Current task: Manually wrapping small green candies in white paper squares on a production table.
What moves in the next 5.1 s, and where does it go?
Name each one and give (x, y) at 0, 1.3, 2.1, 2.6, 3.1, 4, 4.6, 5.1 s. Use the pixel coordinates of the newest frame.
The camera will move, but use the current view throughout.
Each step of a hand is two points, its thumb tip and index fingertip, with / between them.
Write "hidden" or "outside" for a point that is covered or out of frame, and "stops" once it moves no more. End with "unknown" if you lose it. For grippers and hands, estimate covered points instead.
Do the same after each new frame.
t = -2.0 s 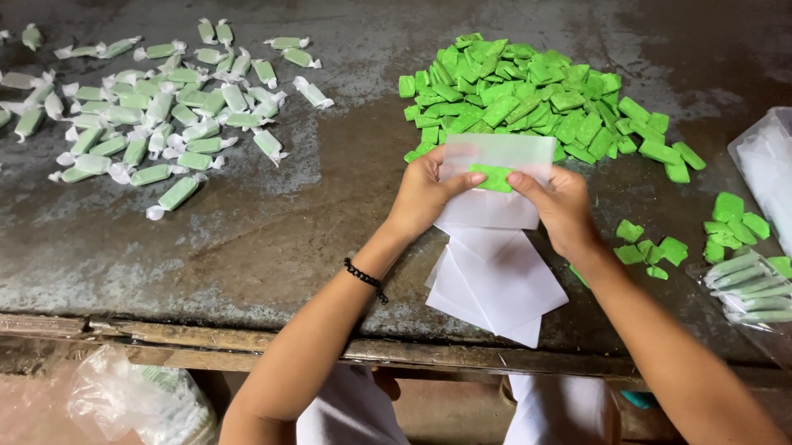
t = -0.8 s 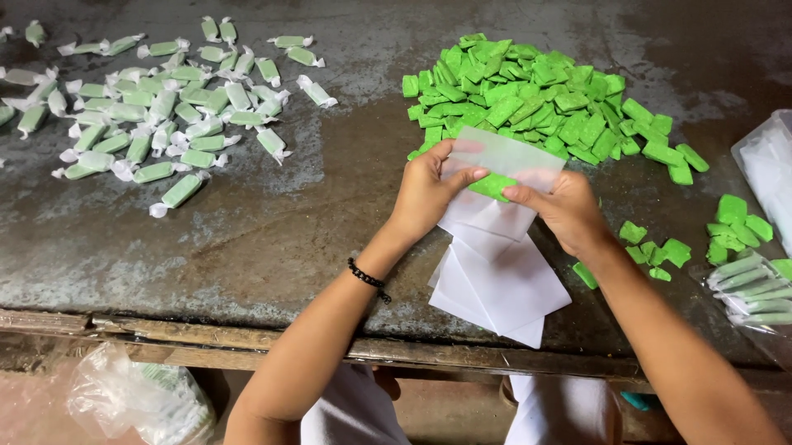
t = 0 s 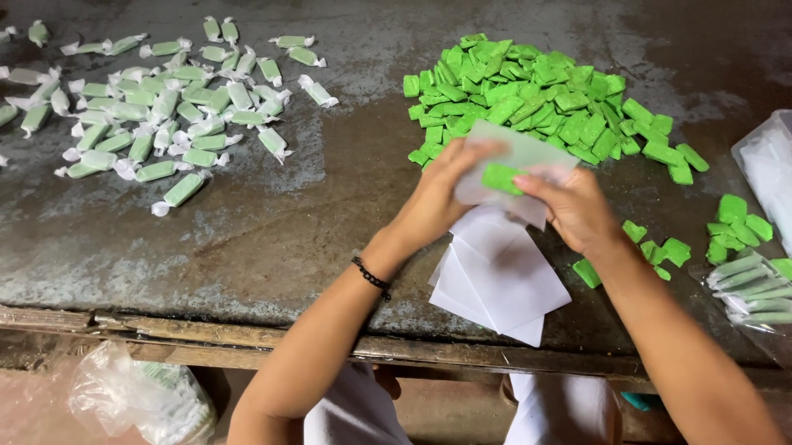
green candy: (502, 179) (504, 180) (511, 185) (369, 116) (194, 31) stops
white paper wrapper: (514, 173) (500, 180) (511, 185) (369, 116) (194, 31) stops
green candy: hidden hidden hidden hidden (513, 163) (489, 167) (495, 175) (492, 166)
white paper wrapper: hidden hidden hidden (476, 182) (456, 166) (459, 183) (478, 169) (490, 165)
left hand: (490, 197)/(507, 148) (493, 188)/(495, 167) (483, 202)/(495, 202) (437, 187)/(429, 186) (422, 158)/(425, 158) (460, 158)/(467, 154) (484, 167)/(479, 167) (481, 168)/(475, 162)
right hand: (514, 186)/(518, 174) (530, 171)/(523, 166) (531, 172)/(539, 175) (513, 173)/(499, 156) (515, 184)/(516, 168) (506, 174)/(503, 154) (506, 176)/(514, 151) (501, 173)/(504, 180)

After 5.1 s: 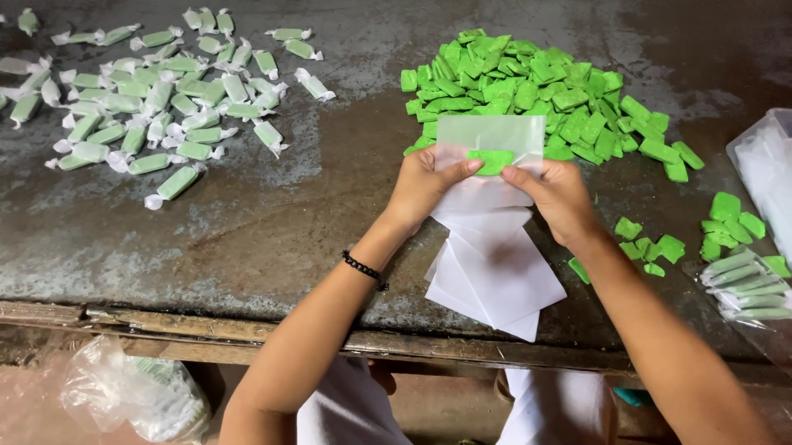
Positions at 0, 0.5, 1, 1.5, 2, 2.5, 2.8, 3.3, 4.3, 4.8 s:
green candy: (491, 162) (494, 169) (500, 170) (490, 180) (500, 172) (509, 172) (508, 174) (507, 180) hidden hidden
white paper wrapper: (490, 161) (495, 168) (498, 159) (492, 165) (502, 173) (509, 172) (508, 174) (506, 180) hidden hidden
green candy: hidden hidden hidden hidden hidden hidden hidden hidden (522, 164) (483, 181)
white paper wrapper: hidden hidden hidden hidden hidden hidden hidden hidden (456, 170) (478, 176)
left hand: (481, 163)/(475, 157) (486, 169)/(478, 161) (497, 183)/(490, 172) (491, 169)/(481, 156) (489, 180)/(487, 172) (490, 177)/(488, 184) (491, 169)/(479, 190) (490, 180)/(480, 183) (431, 156)/(434, 158) (474, 166)/(465, 165)
right hand: (501, 169)/(503, 176) (504, 173)/(506, 162) (509, 179)/(506, 175) (507, 173)/(525, 126) (501, 186)/(504, 169) (531, 159)/(535, 159) (537, 148)/(538, 158) (521, 165)/(527, 167) (533, 166)/(529, 160) (499, 179)/(495, 176)

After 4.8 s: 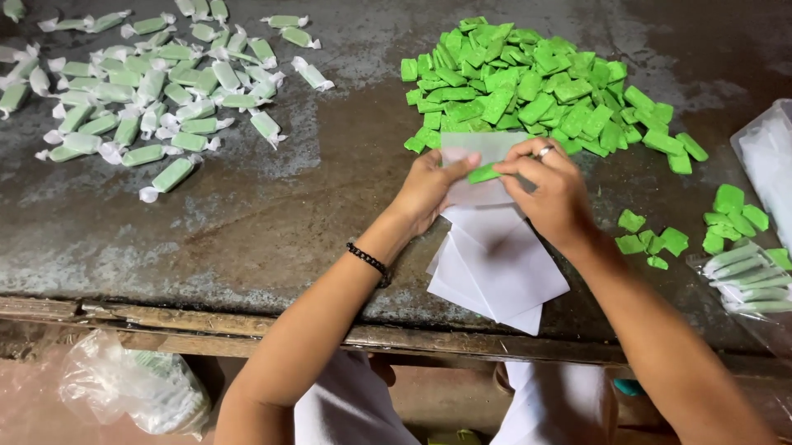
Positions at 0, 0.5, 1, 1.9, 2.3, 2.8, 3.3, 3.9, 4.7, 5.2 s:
green candy: (485, 173) (498, 176) (496, 163) (499, 169) (491, 175) (495, 170) (512, 165) hidden hidden hidden
white paper wrapper: (480, 168) (499, 166) (496, 165) (507, 156) (497, 160) (500, 170) (512, 165) hidden hidden hidden
green candy: hidden hidden hidden hidden hidden hidden hidden (507, 142) (521, 142) (523, 147)
white paper wrapper: hidden hidden hidden hidden hidden hidden hidden (470, 200) (476, 197) (474, 176)
left hand: (476, 158)/(466, 157) (497, 178)/(484, 151) (487, 159)/(480, 158) (501, 183)/(501, 161) (490, 166)/(479, 151) (490, 186)/(491, 173) (491, 164)/(484, 190) (419, 120)/(414, 103) (447, 170)/(436, 173) (441, 158)/(441, 165)
right hand: (502, 171)/(497, 168) (504, 159)/(518, 135) (508, 159)/(510, 175) (512, 171)/(509, 162) (507, 171)/(523, 119) (515, 171)/(515, 161) (538, 145)/(549, 149) (528, 157)/(517, 150) (530, 152)/(539, 140) (537, 145)/(543, 140)

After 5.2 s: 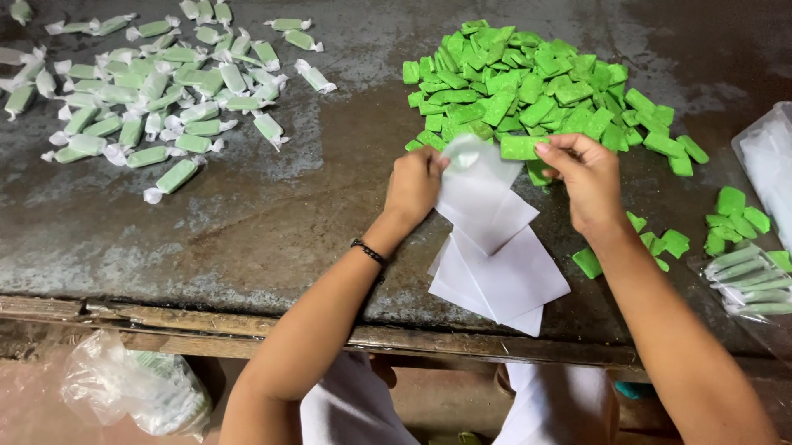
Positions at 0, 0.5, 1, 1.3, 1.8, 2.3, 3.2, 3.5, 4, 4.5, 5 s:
green candy: (523, 148) (501, 162) (499, 164) (498, 163) (499, 164) (499, 167) (486, 161) (495, 178) (507, 168) (505, 183) (500, 172)
white paper wrapper: (475, 177) (498, 166) (501, 166) (499, 164) (502, 164) (502, 169) (489, 150) (500, 167) (508, 158) (504, 184) (500, 172)
left hand: (443, 159)/(442, 166) (495, 171)/(482, 156) (489, 166)/(477, 146) (487, 165)/(474, 144) (487, 162)/(480, 142) (489, 164)/(480, 147) (483, 160)/(474, 151) (490, 161)/(486, 123) (479, 145)/(452, 124) (489, 177)/(501, 169) (492, 174)/(488, 168)
right hand: (538, 146)/(544, 141) (519, 162)/(526, 154) (506, 173)/(521, 139) (509, 169)/(509, 158) (514, 164)/(515, 155) (510, 165)/(512, 158) (529, 165)/(536, 121) (512, 170)/(533, 121) (531, 160)/(550, 115) (521, 170)/(516, 162) (513, 173)/(513, 164)

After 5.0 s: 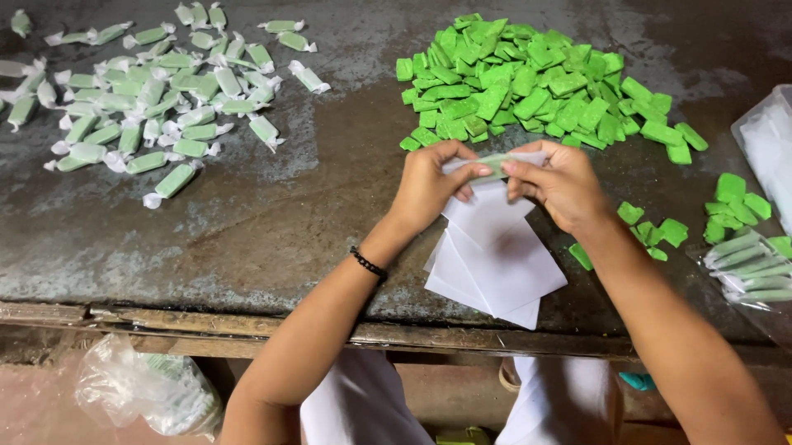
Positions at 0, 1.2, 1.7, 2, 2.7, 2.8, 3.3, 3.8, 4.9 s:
green candy: hidden hidden (525, 156) (529, 155) (535, 143) (535, 143) (535, 143) (531, 146) (491, 168)
white paper wrapper: hidden (482, 199) (482, 199) (482, 199) (484, 175) (484, 176) (451, 172) (455, 144) (491, 164)
squarish green candy: hidden (517, 155) (690, 240) stops
left hand: (485, 169)/(481, 163) (450, 186)/(434, 174) (442, 179)/(433, 161) (456, 191)/(433, 180) (450, 172)/(443, 141) (448, 171)/(440, 139) (428, 163)/(438, 146) (435, 155)/(442, 140) (481, 165)/(475, 160)
right hand: (507, 167)/(508, 158) (509, 175)/(500, 164) (520, 174)/(524, 154) (546, 160)/(548, 158) (509, 185)/(513, 162) (512, 183)/(516, 156) (518, 192)/(520, 181) (531, 174)/(529, 154) (491, 170)/(498, 165)

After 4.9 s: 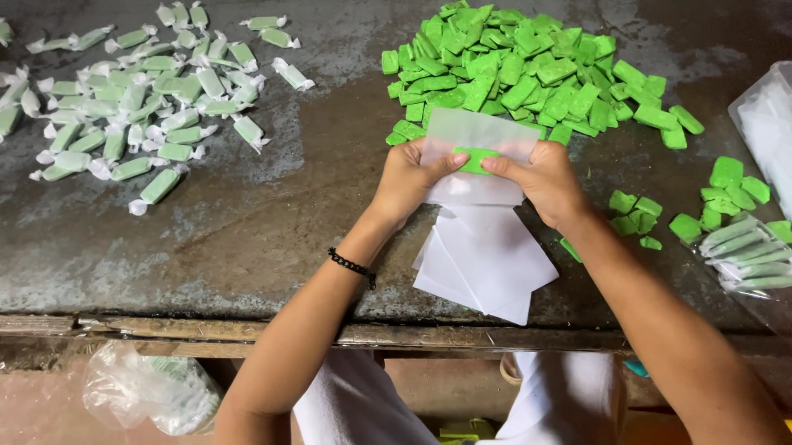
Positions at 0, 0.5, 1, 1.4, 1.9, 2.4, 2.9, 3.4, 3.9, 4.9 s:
green candy: (476, 161) (481, 162) (471, 167) (485, 166) (488, 148) (502, 177) (284, 166) outside stops
white paper wrapper: (478, 156) (488, 155) (472, 153) (483, 167) (490, 148) (502, 177) (289, 166) outside stops
green candy: hidden hidden hidden hidden hidden (528, 130) (528, 130) (521, 137) (536, 121) (467, 156)
white paper wrapper: hidden hidden hidden hidden hidden hidden (477, 181) (460, 167) (459, 158) (476, 150)
left hand: (469, 157)/(462, 152) (485, 183)/(486, 155) (470, 150)/(445, 124) (482, 188)/(476, 156) (478, 174)/(479, 131) (502, 201)/(481, 187) (450, 184)/(433, 163) (432, 163)/(421, 149) (422, 145)/(417, 146) (455, 142)/(443, 127)
right hand: (479, 161)/(486, 156) (490, 158)/(493, 154) (483, 162)/(501, 104) (502, 154)/(498, 143) (514, 140)/(518, 138) (510, 163)/(517, 158) (543, 158)/(557, 136) (529, 158)/(530, 136) (542, 129)/(547, 101) (486, 162)/(489, 154)

